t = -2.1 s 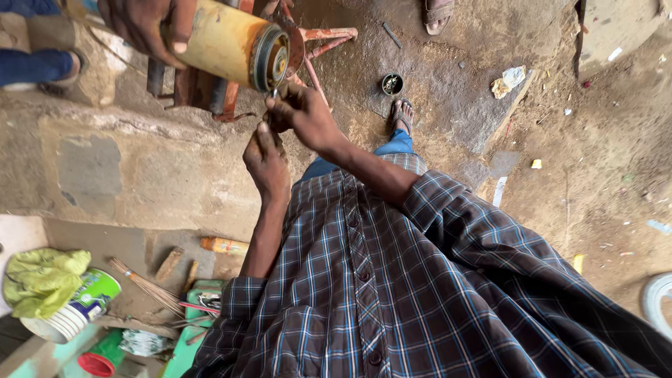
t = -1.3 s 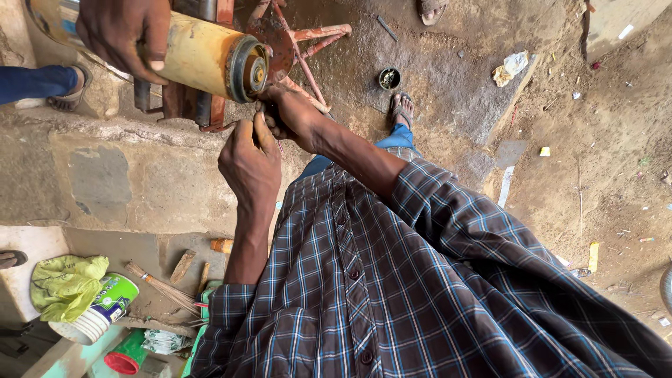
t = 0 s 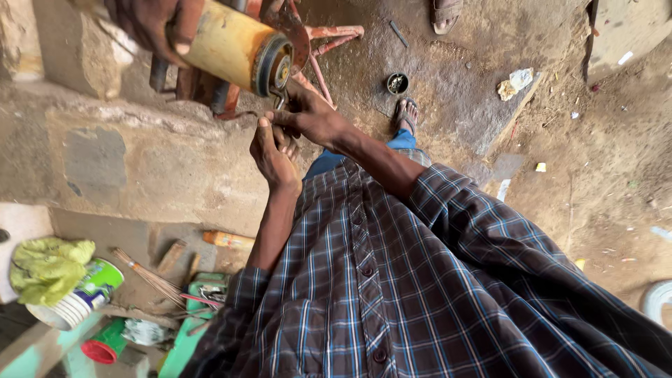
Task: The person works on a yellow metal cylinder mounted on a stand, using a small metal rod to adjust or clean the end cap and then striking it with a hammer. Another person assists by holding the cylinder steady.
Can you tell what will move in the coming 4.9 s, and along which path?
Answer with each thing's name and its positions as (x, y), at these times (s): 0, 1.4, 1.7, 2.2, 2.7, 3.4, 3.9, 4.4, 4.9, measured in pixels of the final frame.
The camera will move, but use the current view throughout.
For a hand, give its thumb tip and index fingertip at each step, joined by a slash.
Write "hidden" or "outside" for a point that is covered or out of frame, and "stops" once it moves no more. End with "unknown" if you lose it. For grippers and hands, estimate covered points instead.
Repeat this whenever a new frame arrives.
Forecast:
small bent metal rod: (278, 103) (274, 109) (279, 106) (286, 98) (285, 92) (289, 76) (296, 54) (290, 60) (270, 98)
left hand: (257, 116)/(278, 123) (259, 94)/(272, 118) (258, 87)/(276, 108) (273, 70)/(281, 74) (296, 92)/(287, 89) (275, 62)/(286, 69) (280, 63)/(290, 78) (275, 77)/(285, 80) (255, 84)/(268, 102)
right hand: (269, 116)/(266, 92) (265, 117)/(273, 122) (269, 114)/(273, 115) (283, 106)/(289, 90) (290, 108)/(285, 85) (279, 102)/(287, 3) (290, 32)/(286, 19) (304, 54)/(301, 30) (265, 118)/(276, 107)

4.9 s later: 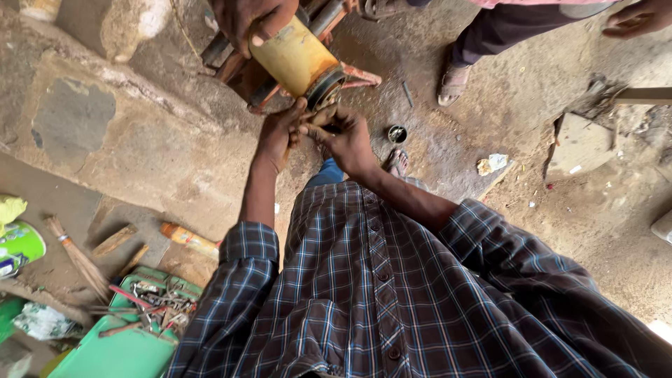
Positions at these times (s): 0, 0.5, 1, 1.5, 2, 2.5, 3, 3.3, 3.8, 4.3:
small bent metal rod: (315, 116) (319, 120) hidden hidden hidden (319, 117) (327, 112) (342, 99) (345, 110) (343, 119)
left hand: (303, 99)/(305, 118) (308, 103)/(302, 117) (330, 66)/(324, 63) (306, 76)/(309, 79) (265, 127)/(280, 131) (322, 116)/(316, 113) (335, 118)/(326, 118) (338, 99)/(331, 100) (324, 109)/(324, 111) (328, 130)/(328, 134)
right hand: (306, 131)/(316, 124) (302, 137)/(311, 136) (374, 61)/(370, 63) (349, 85)/(337, 90) (316, 119)/(313, 115) (311, 148)/(308, 143) (308, 138)/(311, 125) (336, 109)/(338, 103) (363, 98)/(360, 95) (351, 125)/(337, 121)

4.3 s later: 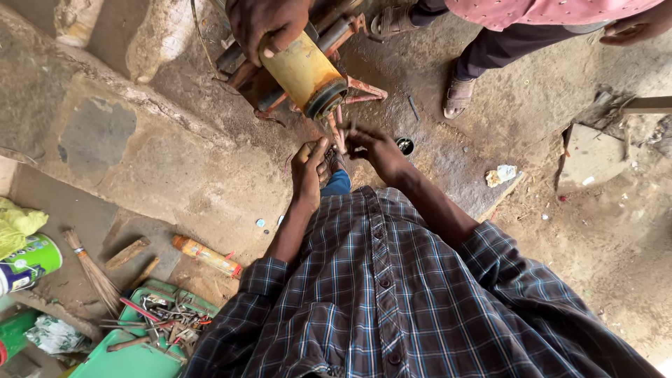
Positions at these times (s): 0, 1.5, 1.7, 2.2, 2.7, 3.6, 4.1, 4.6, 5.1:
small bent metal rod: (342, 130) (335, 131) (335, 139) (331, 144) (328, 132) (333, 126) (339, 139) (340, 132) (341, 123)
left hand: (327, 141)/(328, 145) (330, 128)/(330, 128) (328, 128)/(330, 127) (320, 129)/(327, 130) (323, 129)/(330, 129) (331, 131)/(334, 136) (333, 128)/(340, 131) (333, 125)/(342, 125) (335, 120)/(346, 120)
right hand: (350, 136)/(337, 133) (336, 144)/(338, 138) (340, 138)/(343, 151) (333, 148)/(348, 147) (336, 144)/(348, 160) (334, 148)/(338, 138) (344, 143)/(345, 160) (349, 131)/(351, 151) (349, 128)/(355, 143)

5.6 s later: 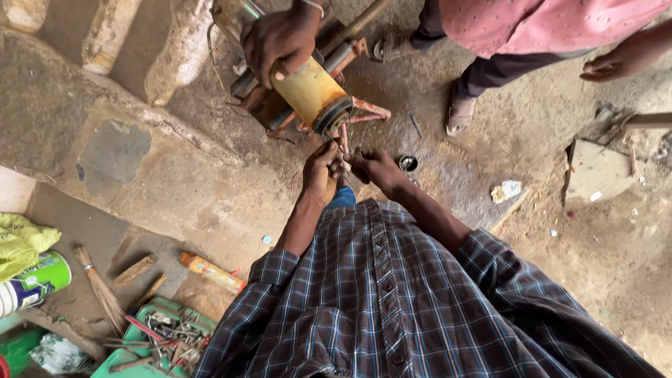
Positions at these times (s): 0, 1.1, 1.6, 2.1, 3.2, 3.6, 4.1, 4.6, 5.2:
small bent metal rod: (345, 155) (346, 156) (337, 146) (337, 138) (342, 144) (344, 154) (347, 160) (346, 152) (340, 151)
right hand: (345, 157)/(356, 169) (353, 161)/(353, 156) (343, 170)/(356, 163) (347, 153)/(345, 146) (353, 152)/(353, 144) (344, 144)/(341, 150) (343, 148)/(339, 142) (340, 148)/(338, 147) (340, 151)/(341, 150)

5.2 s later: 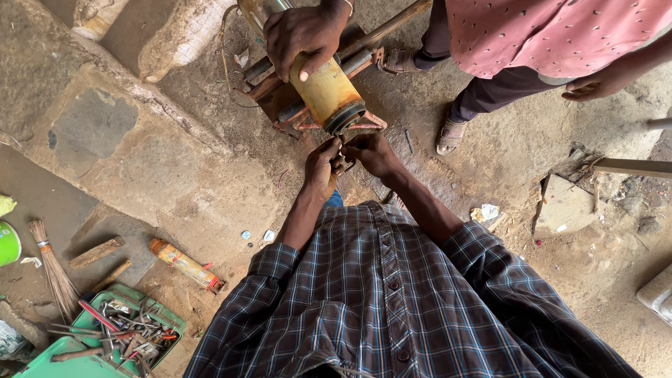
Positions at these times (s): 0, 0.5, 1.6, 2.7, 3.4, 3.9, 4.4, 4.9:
yellow metal cylinder: (319, 82) (319, 82) (319, 82) (319, 82) (319, 82) (308, 60) (309, 60) (312, 74)
small bent metal rod: (344, 153) (346, 147) (374, 190) hidden hidden hidden hidden hidden
wooden-handled hammer: (388, 26) (388, 26) (388, 26) (388, 26) (369, 34) (414, 34) (413, 67) (399, 130)
left hand: (338, 140)/(344, 141) (332, 141)/(340, 139) (311, 153)/(317, 152) (284, 179)/(294, 188) (277, 182)/(288, 195) (334, 102)/(342, 119) (331, 115)/(353, 126) (322, 132)/(342, 146)
right hand: (345, 153)/(346, 152) (346, 160)/(356, 160) (380, 204)/(378, 203) (395, 71)/(408, 79) (343, 61)/(353, 47) (398, 39)/(396, 34) (393, 68)/(394, 75) (403, 119)/(397, 125)

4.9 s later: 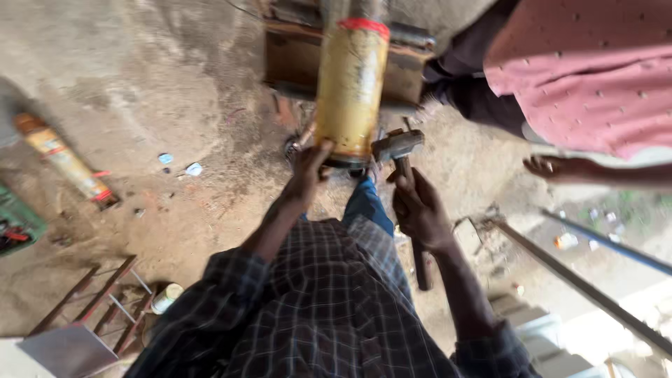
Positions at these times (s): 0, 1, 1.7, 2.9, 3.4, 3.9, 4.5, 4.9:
yellow metal cylinder: (352, 78) (360, 83) (341, 91) (352, 85) (348, 92) (343, 91) (342, 87) (332, 82)
wooden-handled hammer: (405, 184) (401, 194) (411, 212) (368, 189) (418, 221) (402, 222) (406, 208) (425, 196)
left hand: (326, 142)/(336, 161) (322, 144)/(342, 161) (302, 145)/(322, 163) (310, 139)/(339, 163) (304, 152)/(322, 151) (312, 155)/(314, 161) (318, 143)/(326, 152) (317, 135)/(311, 132)
right hand: (421, 187)/(408, 181) (393, 193)/(390, 181) (405, 194)/(391, 204) (356, 187)/(360, 184) (406, 194)/(399, 211) (401, 199)/(389, 224) (369, 193)/(372, 194) (429, 178)/(416, 188)

